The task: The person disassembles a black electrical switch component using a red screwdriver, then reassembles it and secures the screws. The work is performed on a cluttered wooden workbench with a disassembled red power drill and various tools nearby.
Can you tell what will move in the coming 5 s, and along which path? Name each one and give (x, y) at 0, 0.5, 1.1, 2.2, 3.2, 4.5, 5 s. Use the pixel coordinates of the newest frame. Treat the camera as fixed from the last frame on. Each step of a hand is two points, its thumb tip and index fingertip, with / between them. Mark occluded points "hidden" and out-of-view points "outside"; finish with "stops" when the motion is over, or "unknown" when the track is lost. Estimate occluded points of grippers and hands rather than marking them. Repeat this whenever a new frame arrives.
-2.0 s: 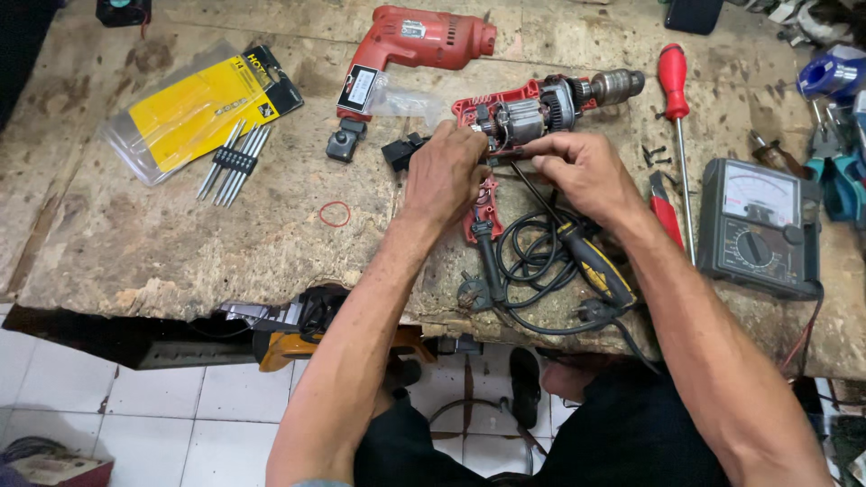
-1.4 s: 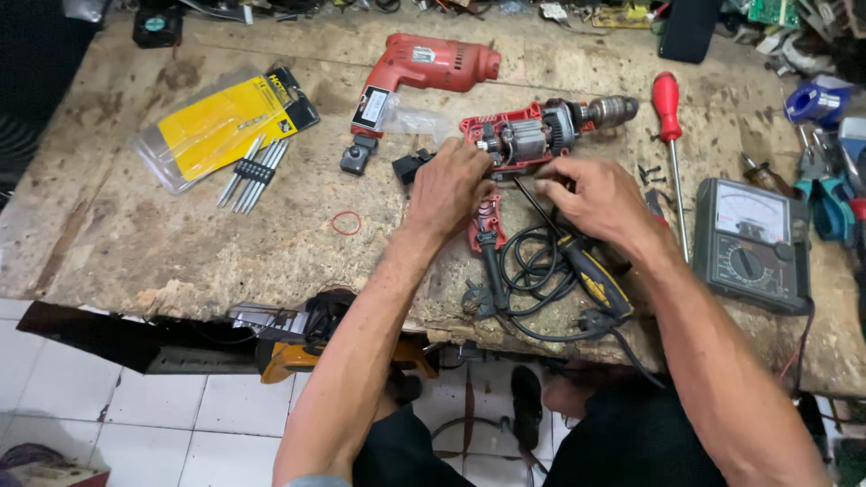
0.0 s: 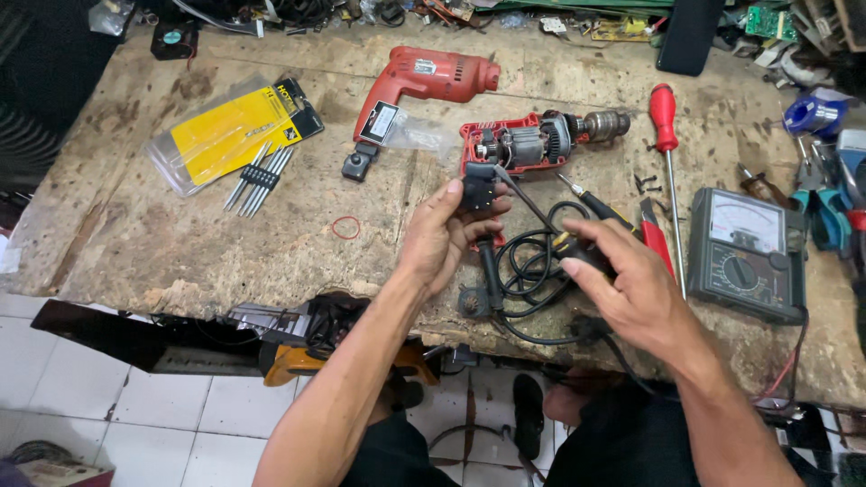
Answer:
black trigger switch: (478, 189) (492, 188) (484, 196) (451, 193) (458, 195) (470, 202) (447, 183)
large black and yellow screwdriver: (568, 246) (554, 213) (549, 173) (552, 251) (588, 223) (510, 189) (587, 220)
left hand: (458, 183)/(483, 176) (471, 195)/(482, 177) (478, 196)/(478, 179) (446, 186)/(452, 164) (457, 189)/(461, 178) (487, 228)/(477, 188) (461, 202)/(439, 160)
right hand: (569, 264)/(560, 219) (536, 229)/(552, 203) (535, 185)/(546, 158) (557, 277)/(553, 235) (574, 247)/(582, 221) (477, 215)/(486, 207) (578, 256)/(581, 222)

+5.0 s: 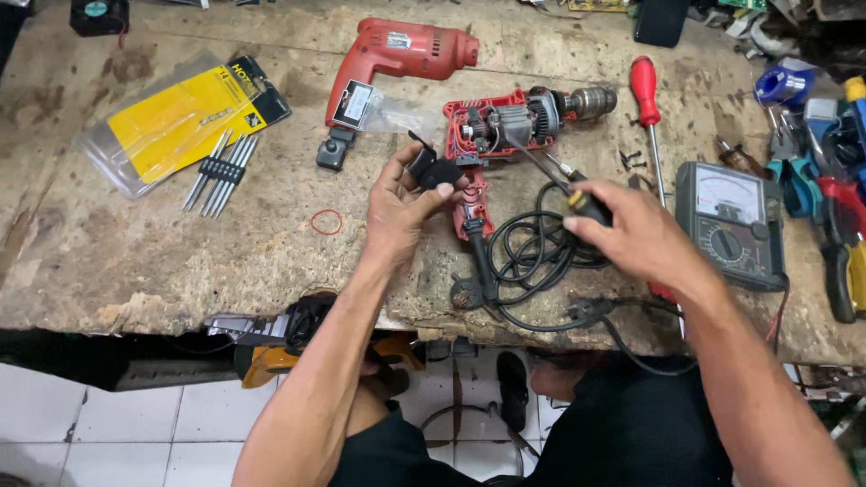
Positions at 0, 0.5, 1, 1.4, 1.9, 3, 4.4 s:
large black and yellow screwdriver: (579, 200) (626, 286) stops
red utility knife: (655, 264) (647, 223) (534, 196) (528, 207) (526, 209) (499, 214) (504, 221)
left hand: (452, 190)/(424, 145) (461, 189)/(438, 141) (464, 193)/(428, 155) (461, 190)/(436, 140) (457, 191)/(442, 138) (453, 191)/(431, 140) (460, 196)/(430, 148)
right hand: (575, 238)/(575, 203) (644, 249)/(656, 216) (541, 219)/(526, 175) (532, 228)/(514, 194) (528, 231)/(509, 199) (514, 236)/(501, 205) (514, 239)/(499, 209)

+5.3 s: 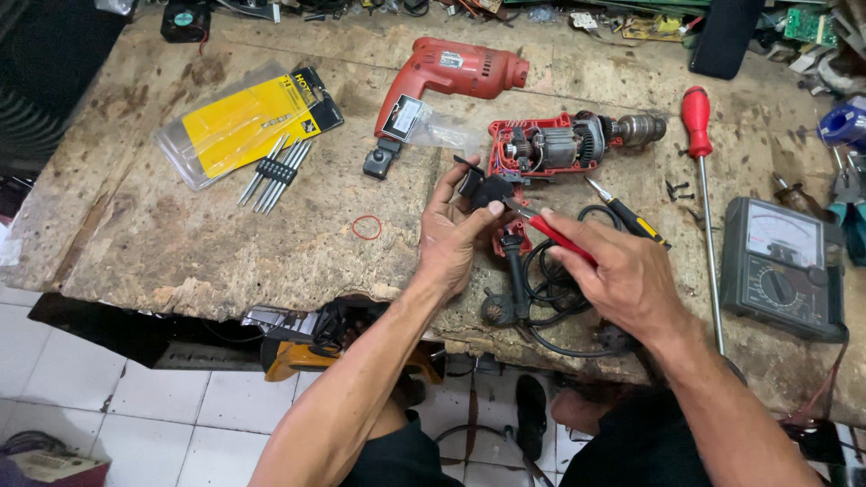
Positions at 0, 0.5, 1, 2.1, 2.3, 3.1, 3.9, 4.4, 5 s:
black trigger switch: (487, 191) (481, 188) (481, 188) (487, 191) (486, 192) (488, 191) (480, 182) (521, 204) (560, 217)
red utility knife: (558, 237) (539, 233) (540, 233) (544, 234) (536, 232) (546, 234) (584, 226) (588, 220) (602, 204)
left hand: (499, 207)/(473, 158) (498, 205)/(466, 159) (497, 203)/(466, 161) (501, 206)/(472, 158) (503, 209)/(477, 161) (502, 209)/(477, 158) (494, 201)/(472, 154) (514, 221)/(519, 183) (548, 228)/(553, 187)
right hand: (553, 253)/(543, 220) (541, 252)/(532, 220) (540, 251)/(532, 217) (536, 246)/(525, 209) (536, 248)/(524, 214) (537, 248)/(531, 210) (577, 244)/(567, 207) (558, 235)/(575, 179) (566, 228)/(589, 174)

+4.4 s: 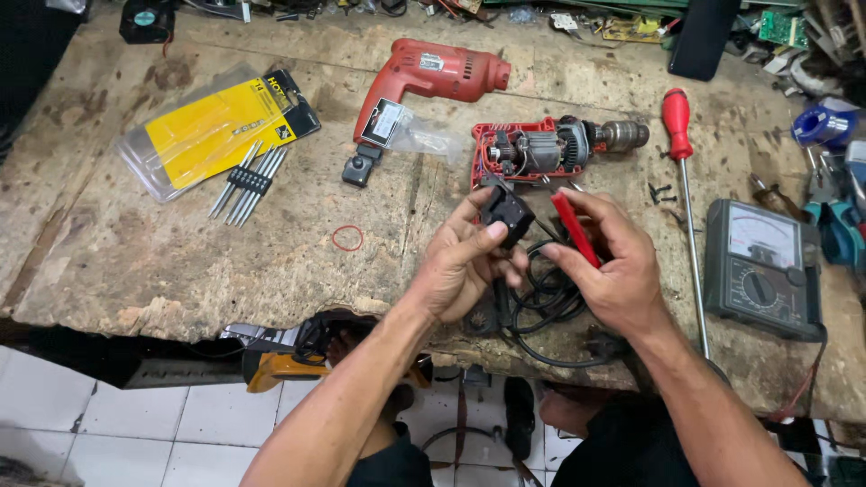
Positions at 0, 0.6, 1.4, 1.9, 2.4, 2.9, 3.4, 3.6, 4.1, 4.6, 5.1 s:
black trigger switch: (507, 214) (547, 227) (491, 201) (485, 196) (484, 195) (478, 192) (487, 196) (489, 200) (490, 199) (490, 195) (480, 190)
red utility knife: (575, 230) (589, 213) (557, 268) (528, 254) (520, 247) (549, 253) (539, 248) (542, 246) (541, 246) (534, 236) (534, 242)
left hand: (501, 231)/(504, 191) (536, 240)/(540, 196) (497, 217)/(489, 181) (489, 214)/(484, 179) (486, 212)/(479, 177) (483, 205)/(474, 174) (485, 205)/(484, 182) (489, 205)/(486, 180) (481, 202)/(484, 176) (473, 191)/(479, 180) (467, 189)/(470, 174)
right hand: (545, 246)/(562, 188) (553, 237)/(575, 182) (542, 281)/(537, 237) (529, 278)/(523, 236) (523, 275)/(518, 235) (534, 268)/(533, 221) (529, 261)/(522, 221) (531, 258)/(526, 219) (529, 260)/(523, 220) (536, 259)/(519, 224) (529, 264)/(522, 225)

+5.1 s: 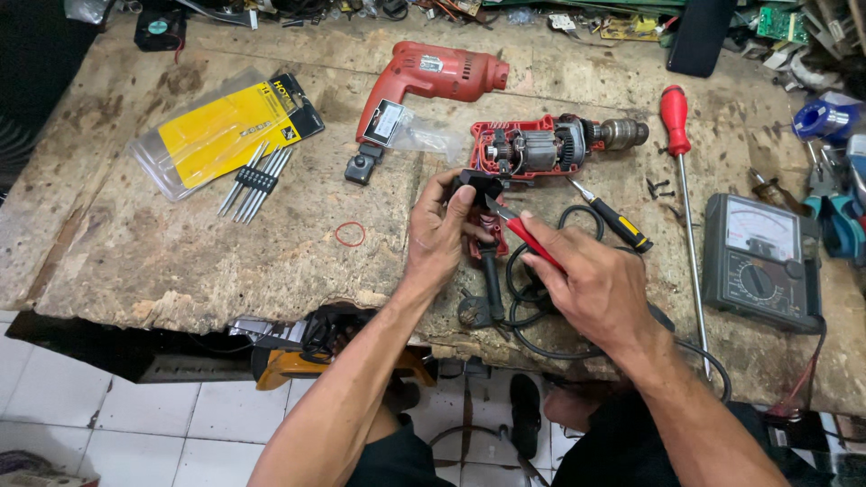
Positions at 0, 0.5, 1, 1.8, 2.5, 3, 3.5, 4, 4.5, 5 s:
black trigger switch: (479, 188) (482, 189) (532, 216) (499, 203) (487, 196) (481, 196) (452, 183) (440, 186) stops
red utility knife: (532, 238) (561, 246) (585, 210) (583, 244) (550, 255) (543, 250) (660, 213) (654, 239) stops
small black switch lever piece: hidden hidden hidden hidden hidden (523, 204) (523, 204) (521, 219) (572, 95) (549, 98)
left hand: (466, 187)/(470, 172) (499, 208)/(484, 169) (530, 236)/(485, 160) (509, 220)/(486, 175) (502, 219)/(471, 168) (501, 216)/(469, 164) (465, 202)/(441, 158) (445, 198)/(433, 159) (445, 198)/(436, 158) (447, 197)/(441, 158)
right hand: (527, 259)/(520, 221) (544, 257)/(541, 215) (545, 231)/(565, 190) (558, 255)/(561, 207) (537, 267)/(534, 227) (522, 258)/(522, 216) (641, 224)/(658, 203) (530, 220)/(538, 202) (569, 114)/(584, 115) (519, 108)/(533, 111)

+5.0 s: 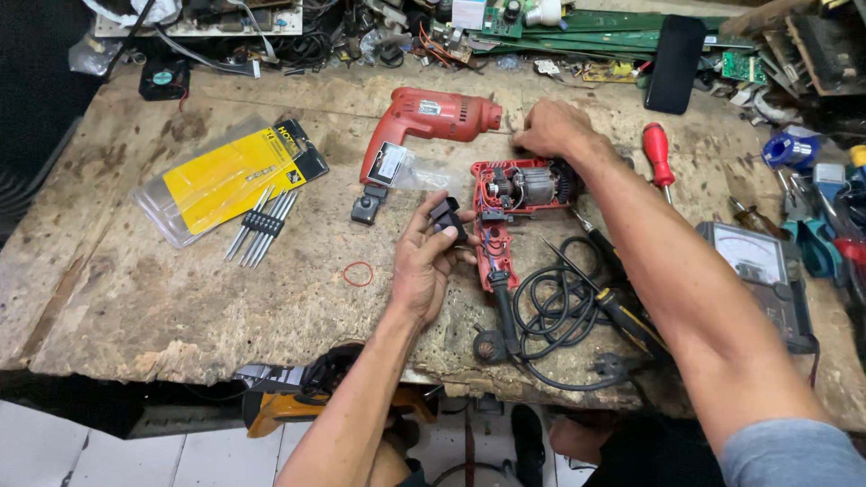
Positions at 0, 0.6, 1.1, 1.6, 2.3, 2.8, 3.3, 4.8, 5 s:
black trigger switch: (449, 221) (487, 235) (521, 238) (523, 232) (524, 240) (476, 205) (490, 215) (544, 222) (550, 229)
small black switch lever piece: (543, 136) (520, 138) stops
left hand: (454, 232)/(445, 195) (473, 231)/(492, 200) (473, 223)/(484, 208) (498, 247)/(506, 224) (501, 246)/(510, 229) (465, 230)/(458, 208) (480, 230)/(468, 206) (505, 235)/(501, 225) (511, 233)/(511, 222)
right hand: (512, 143)/(525, 145) (563, 275)/(561, 231) (533, 250)/(533, 224) (532, 244)/(530, 220) (546, 269)/(546, 218) (561, 267)/(561, 235) (533, 234)/(529, 196) (563, 216)/(554, 202) (557, 221)/(553, 206)

